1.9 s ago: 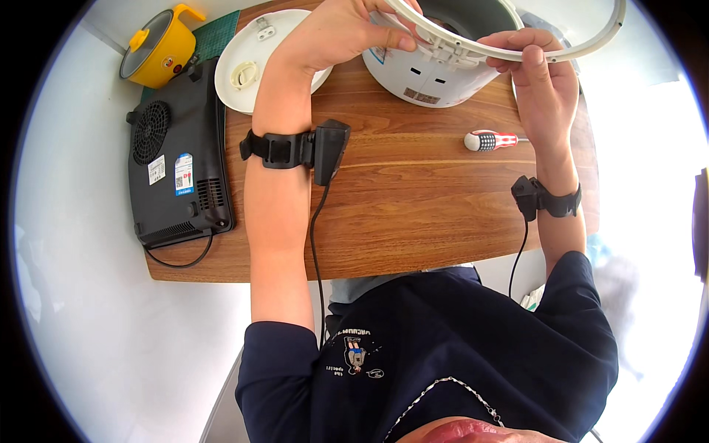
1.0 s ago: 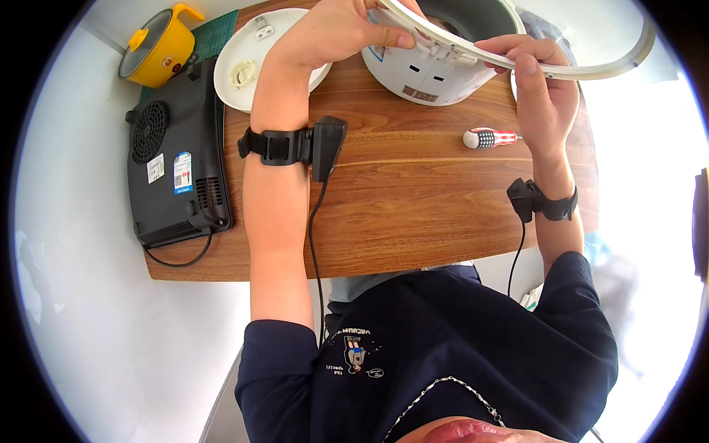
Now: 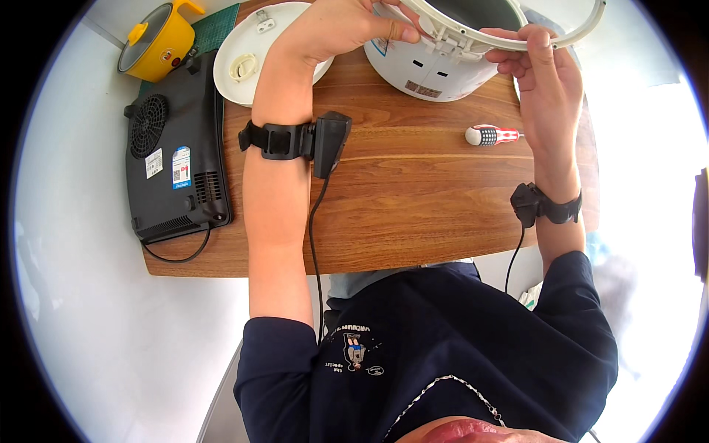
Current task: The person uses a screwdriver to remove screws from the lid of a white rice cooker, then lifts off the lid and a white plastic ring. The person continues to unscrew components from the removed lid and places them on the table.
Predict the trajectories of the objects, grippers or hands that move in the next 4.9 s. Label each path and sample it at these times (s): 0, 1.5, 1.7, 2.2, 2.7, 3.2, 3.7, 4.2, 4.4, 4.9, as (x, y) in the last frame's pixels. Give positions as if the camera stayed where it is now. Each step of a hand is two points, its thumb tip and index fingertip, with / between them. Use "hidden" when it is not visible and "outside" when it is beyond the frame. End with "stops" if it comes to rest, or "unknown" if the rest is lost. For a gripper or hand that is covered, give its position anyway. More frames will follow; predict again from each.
white plastic ring: (512, 20) (512, 23) (512, 24) (515, 24) (516, 25) (503, 29) (483, 28) (482, 28) stops
left hand: (421, 38)/(429, 18) (419, 39)/(437, 21) (422, 38)/(438, 22) (423, 37)/(439, 21) (422, 41)/(439, 23) (420, 56)/outside (434, 58)/(457, 40) (434, 54)/(447, 43) (429, 55)/(443, 43) (433, 52)/(449, 43)

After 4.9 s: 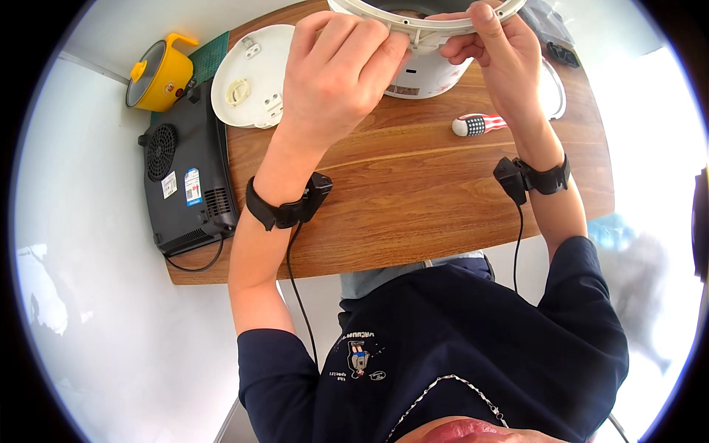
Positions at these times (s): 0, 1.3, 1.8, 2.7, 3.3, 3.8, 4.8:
white plastic ring: (430, 17) (422, 20) (422, 18) (453, 21) (463, 23) (466, 20) (398, 117)
left hand: (392, 51)/(400, 39) (387, 50)/(399, 37) (379, 47)/(396, 34) (400, 47)/(379, 30) (403, 49)/(387, 30) (414, 55)/(393, 34) (417, 59)/(400, 36)
right hand: (486, 3)/(463, 20) (484, 2)/(458, 19) (481, 3)/(459, 18) (488, 16)/(474, 23) (488, 19)/(476, 26) (497, 18)/(474, 23) (470, 75)/(472, 69)

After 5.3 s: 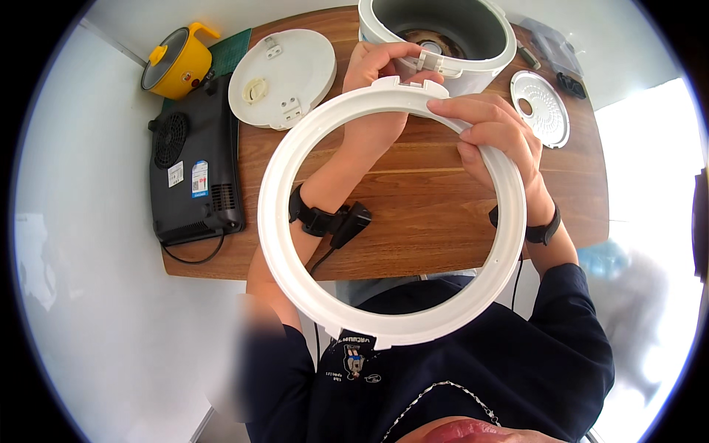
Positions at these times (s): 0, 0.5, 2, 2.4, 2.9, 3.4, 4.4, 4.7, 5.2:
white plastic ring: (392, 214) (393, 201) (552, 104) (547, 114) (547, 113) (553, 113) stops
white rice cooker body: (436, 35) (436, 35) (436, 35) (436, 35) (436, 35) (436, 35) (437, 40) (467, 39) (477, 37)
stars-and-stripes screwdriver: (489, 147) (489, 147) (489, 147) (489, 147) (489, 147) (489, 147) (482, 156) (453, 181) (448, 97)
left hand: (424, 77)/(420, 54) (425, 82)/(421, 57) (414, 72)/(406, 56) (413, 73)/(406, 57) (419, 72)/(412, 55) (323, 30)/(306, 23) (404, 96)/(358, 32) (406, 95)/(397, 38) (347, 87)/(324, 38)
right hand: (450, 135)/(466, 130) (456, 161)/(474, 154) (586, 127)/(582, 132) (575, 131)/(573, 136) (575, 127)/(582, 131) (530, 116)/(530, 106) (465, 176)/(462, 150) (438, 209)/(429, 177) (452, 148)/(422, 70)

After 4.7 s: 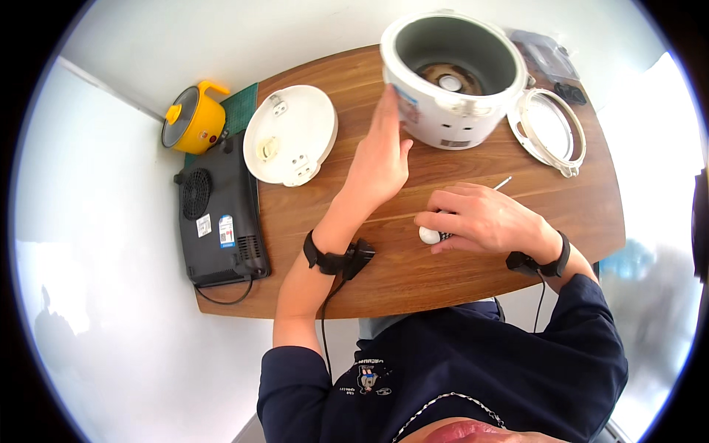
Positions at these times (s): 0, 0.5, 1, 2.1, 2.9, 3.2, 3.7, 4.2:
white rice cooker lid: (290, 134) (284, 140) (292, 135) (362, 154) (382, 181) (389, 180) (403, 191) (401, 193)
stars-and-stripes screwdriver: (452, 224) (411, 174) (388, 85) (426, 56) (397, 79) (402, 83) (412, 95) (409, 95)
left hand: (405, 142)/(388, 88) (351, 137)/(324, 94) (336, 145)/(335, 111) (305, 113)/(306, 107) (344, 134)/(360, 116) (351, 140)/(367, 123) (365, 159)/(379, 136) (366, 159)/(384, 136)
right hand: (440, 251)/(428, 223) (421, 219)/(388, 152) (358, 92)/(366, 63) (413, 49)/(417, 11) (406, 40)/(392, 22) (450, 23)/(393, 36) (469, 29)/(407, 74) (463, 31)/(405, 76)

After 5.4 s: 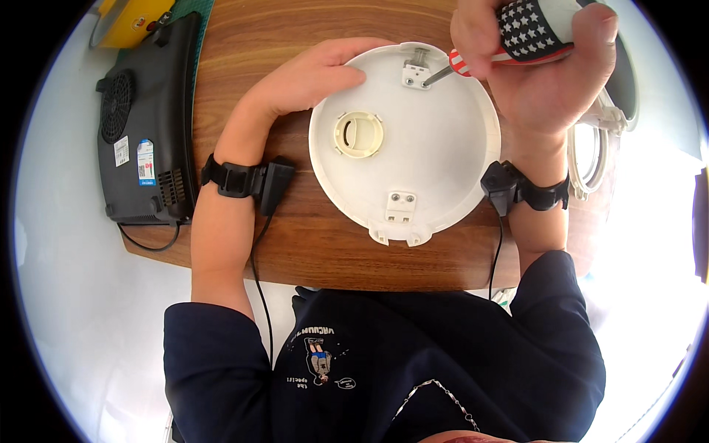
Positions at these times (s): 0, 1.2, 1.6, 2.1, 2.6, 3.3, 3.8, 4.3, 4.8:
stars-and-stripes screwdriver: (511, 42) (505, 48) (490, 39) (485, 30) (480, 34) (478, 36) (478, 32) (482, 35) (474, 45)

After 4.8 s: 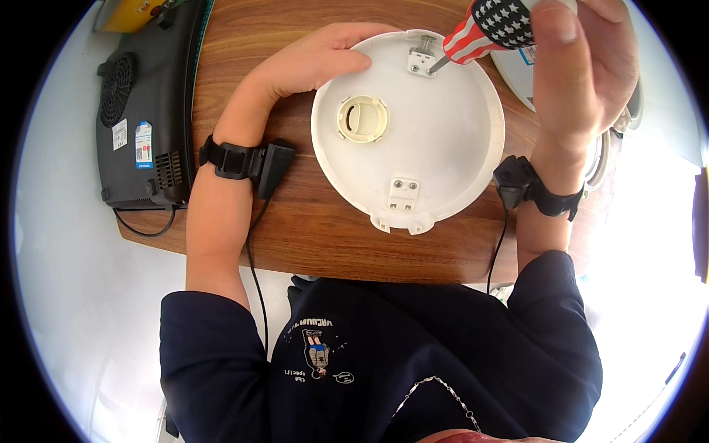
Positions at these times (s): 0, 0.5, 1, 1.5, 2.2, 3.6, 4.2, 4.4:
right hand: (548, 23)/outside (605, 53)/outside (549, 40)/outside (547, 60)/outside (619, 39)/outside (636, 40)/outside (629, 77)/outside (614, 43)/outside

